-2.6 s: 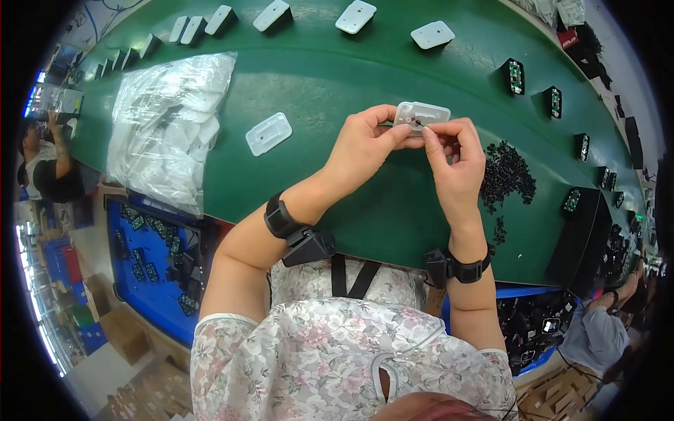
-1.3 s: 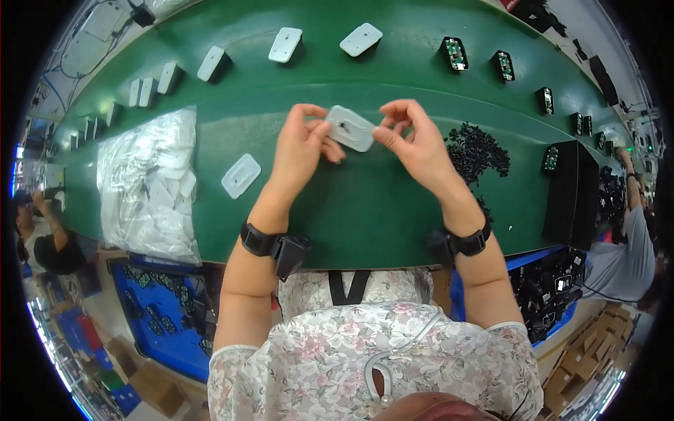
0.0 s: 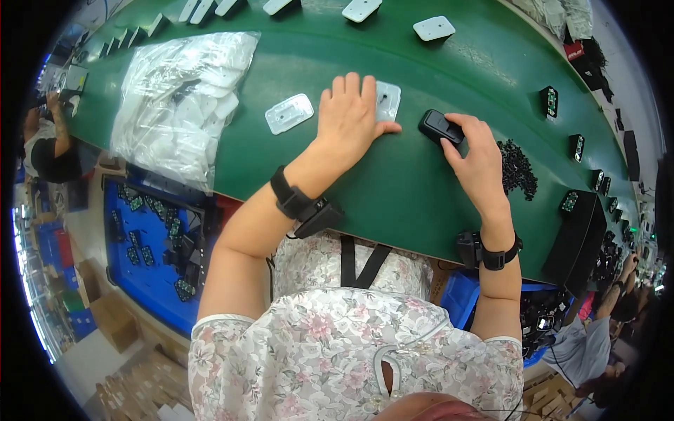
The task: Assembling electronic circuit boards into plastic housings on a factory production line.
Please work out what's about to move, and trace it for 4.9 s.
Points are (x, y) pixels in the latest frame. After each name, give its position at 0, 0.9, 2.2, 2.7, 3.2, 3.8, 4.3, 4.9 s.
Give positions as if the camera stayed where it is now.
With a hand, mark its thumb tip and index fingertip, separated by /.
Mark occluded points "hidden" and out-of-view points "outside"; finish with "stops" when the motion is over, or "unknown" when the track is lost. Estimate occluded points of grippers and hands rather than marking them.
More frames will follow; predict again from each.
white plastic cover: (385, 103) hidden (467, 117) (481, 70) (473, 48) stops
white plastic cover: (289, 114) (289, 114) (289, 114) (289, 114) (289, 114) (291, 108) (426, 108) (446, 131)
black housing with circuit board: (441, 128) (398, 110) (458, 121) (476, 74) (472, 54) (481, 55) stops
small black button: hidden hidden hidden hidden (454, 133) (465, 124) (476, 115) (447, 123)
left hand: (392, 120)/(369, 89) (363, 117)/(398, 99) (433, 108)/(423, 109) (454, 58)/(448, 60) (460, 49)/(445, 53) (291, 118)/(276, 100) (412, 107)/(416, 85) (437, 125)/(443, 117)
right hand: (448, 137)/(455, 116) (413, 126)/(410, 100) (446, 119)/(444, 101) (492, 119)/(499, 108) (461, 136)/(467, 133) (477, 123)/(479, 120) (481, 111)/(478, 108) (456, 125)/(460, 113)

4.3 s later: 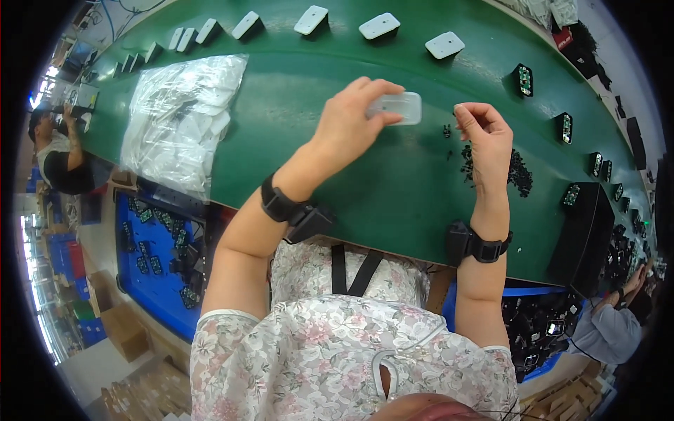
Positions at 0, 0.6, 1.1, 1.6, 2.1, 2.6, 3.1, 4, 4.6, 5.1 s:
white plastic cover: (395, 108) (416, 129) (421, 110) (424, 112) (423, 113) (422, 118) (423, 125) (418, 116) (416, 117) (367, 110)
black housing with circuit board: (523, 80) (523, 80) (523, 80) (523, 80) (523, 80) (523, 80) (523, 80) (523, 80) (523, 80) (502, 63)
small black button: (455, 113) (421, 120) (425, 111) (419, 119) (415, 121) (419, 122) (421, 127) (414, 119) (409, 109) (366, 105)
left hand: (387, 111)/(389, 89) (413, 125)/(418, 117) (410, 124)/(415, 108) (411, 126)/(413, 121) (414, 127)/(408, 124) (412, 122)/(405, 123) (415, 128)/(408, 127) (407, 118)/(402, 120) (387, 104)/(393, 102) (373, 114)/(361, 85)
right hand: (459, 107)/(457, 105) (431, 123)/(435, 111) (431, 123)/(437, 118) (428, 123)/(434, 125) (424, 125)/(430, 128) (426, 127)/(440, 105) (426, 128)/(437, 120) (423, 124)/(435, 103) (422, 117)/(428, 110) (485, 60)/(507, 57)

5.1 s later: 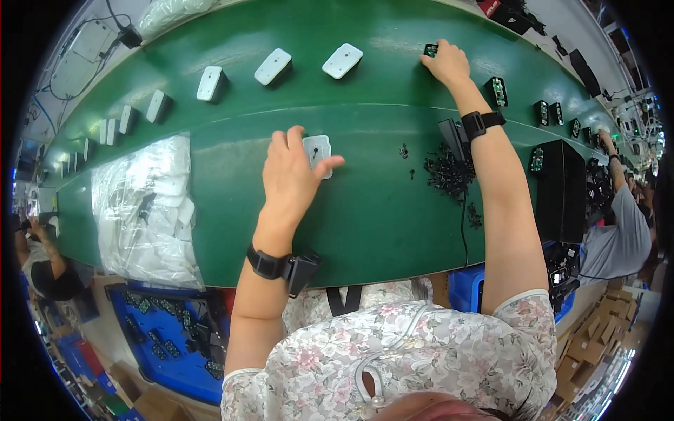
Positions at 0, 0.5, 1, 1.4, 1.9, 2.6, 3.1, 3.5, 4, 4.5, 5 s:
white plastic cover: (317, 156) (344, 150) (340, 150) hidden hidden hidden (374, 138) (378, 148) (376, 70) (374, 55) (364, 57)
black housing with circuit board: (433, 54) (419, 97) (356, 142) (332, 157) (331, 154) (335, 152) (375, 148) (380, 153) (379, 77) (376, 62) (368, 63)
small black button: (315, 152) (347, 150) (348, 150) hidden hidden hidden hidden hidden hidden hidden hidden
left hand: (324, 156)/(303, 132) (331, 158)/(340, 126) (304, 146)/(319, 119) (301, 163)/(330, 134) (310, 173)/(328, 140) (321, 164)/(331, 133) (367, 130)/(358, 126) (367, 140)/(362, 138) (368, 73)/(362, 78) (368, 59)/(354, 66) (245, 164)/(232, 160)
right hand: (416, 56)/(436, 44) (408, 100)/(413, 76) (371, 141)/(368, 115) (349, 155)/(342, 133) (351, 159)/(340, 137) (349, 147)/(341, 127) (389, 124)/(373, 119) (389, 143)/(380, 127) (417, 138)/(427, 125) (396, 153)/(401, 146) (413, 136)/(410, 132)

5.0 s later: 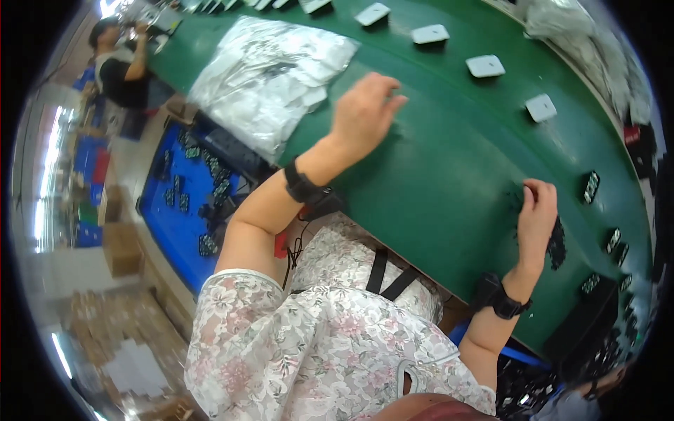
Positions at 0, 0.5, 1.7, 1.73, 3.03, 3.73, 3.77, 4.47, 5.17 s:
clear bag of white covers: (269, 82) (251, 77) (260, 82) (260, 82) (258, 83) (267, 82) stops
bunch of white plastic covers: hidden hidden hidden hidden (344, 102) (344, 102) (344, 102) (348, 97) (374, 105)
left hand: (402, 99)/(395, 87) (316, 51)/(304, 33) (344, 115)/(341, 97) (349, 117)/(349, 96) (298, 146)/(290, 134) (329, 139)/(329, 114) (329, 129)/(322, 101) (351, 94)/(336, 69) (349, 86)/(321, 64)
right hand: (530, 187)/(530, 182) (530, 180)/(531, 177) (522, 182)/(524, 179) (523, 182)/(525, 178) (306, 51)/(299, 46) (337, 14)/(341, 11) (339, 17)/(343, 14) (418, 70)/(418, 68) (509, 166)/(512, 162)

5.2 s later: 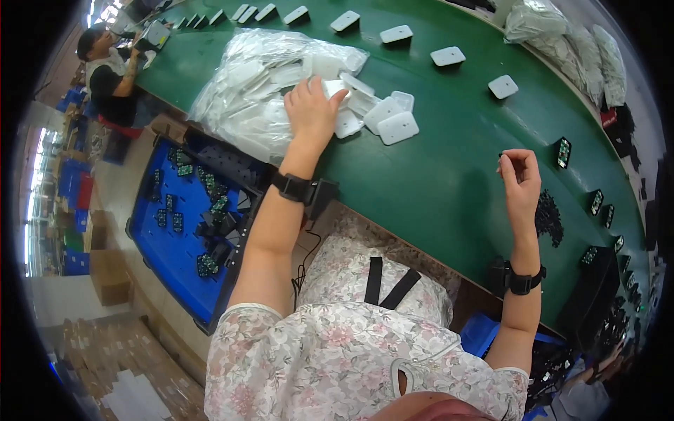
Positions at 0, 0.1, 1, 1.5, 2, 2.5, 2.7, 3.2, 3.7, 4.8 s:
white plastic cover: hidden hidden hidden (503, 157) (505, 176) (505, 168) (507, 168) (508, 166) (507, 177) (479, 151)
black housing with circuit board: (562, 153) (562, 153) (562, 153) (562, 153) (562, 153) (562, 153) (562, 153) (562, 153) (562, 153) (537, 137)
small black button: (500, 156) (502, 162) (485, 166) (511, 165) (495, 175) (495, 176) (494, 173) (498, 172) (495, 179) (461, 141)
bunch of white plastic covers: (374, 112) (372, 110) (358, 109) stops
left hand: (349, 95)/(322, 75) (356, 104)/(330, 80) (399, 126)/(385, 108) (489, 150)/(494, 137) (488, 174)/(496, 168) (489, 177)/(488, 172) (491, 177)/(489, 173) (494, 168)/(492, 168) (494, 176)/(492, 177) (465, 124)/(471, 110)
right hand: (501, 157)/(503, 153) (505, 165)/(507, 162) (490, 170)/(491, 169) (514, 172)/(513, 167) (500, 180)/(502, 178) (500, 183)/(503, 182) (499, 182)/(502, 183) (507, 179)/(513, 179) (496, 186)/(506, 184) (535, 119)/(543, 125)

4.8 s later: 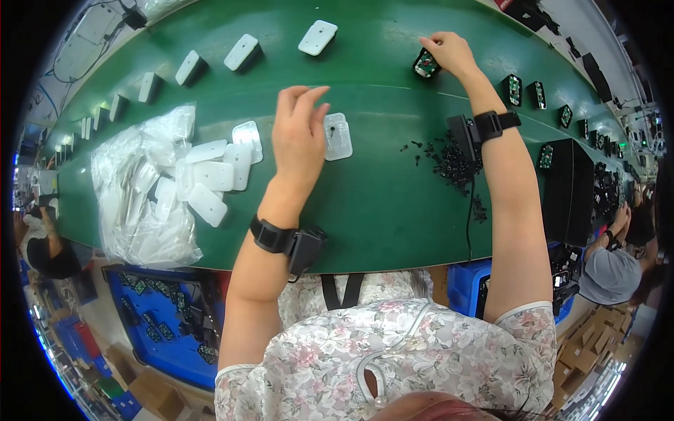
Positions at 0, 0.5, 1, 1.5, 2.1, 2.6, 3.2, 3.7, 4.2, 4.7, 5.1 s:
white plastic cover: (336, 137) (336, 137) (336, 137) (336, 137) (336, 137) (336, 137) (327, 129) (347, 136) (359, 133) (371, 130) (381, 128)
black housing with circuit board: (428, 62) (368, 109) (343, 133) (336, 133) (337, 151) (349, 143) (351, 187) (395, 140) (361, 134) (370, 121) (385, 130)
small black button: (333, 129) hidden hidden hidden hidden hidden hidden (354, 134) hidden hidden hidden
left hand: (327, 108)/(325, 89) (359, 120)/(362, 83) (326, 137)/(333, 104) (331, 147)/(322, 99) (321, 146)/(334, 123) (295, 135)/(270, 120) (314, 143)/(290, 106) (335, 143)/(336, 108) (319, 147)/(344, 124) (344, 135)/(348, 107) (371, 121)/(365, 120)
right hand: (416, 43)/(429, 43) (390, 112)/(398, 95) (376, 139)/(387, 133) (368, 142)/(378, 143) (372, 160)/(360, 103) (347, 178)/(359, 126) (370, 202)/(357, 177) (405, 161)/(402, 129) (372, 146)/(363, 119) (375, 120)/(365, 99) (393, 125)/(389, 102)

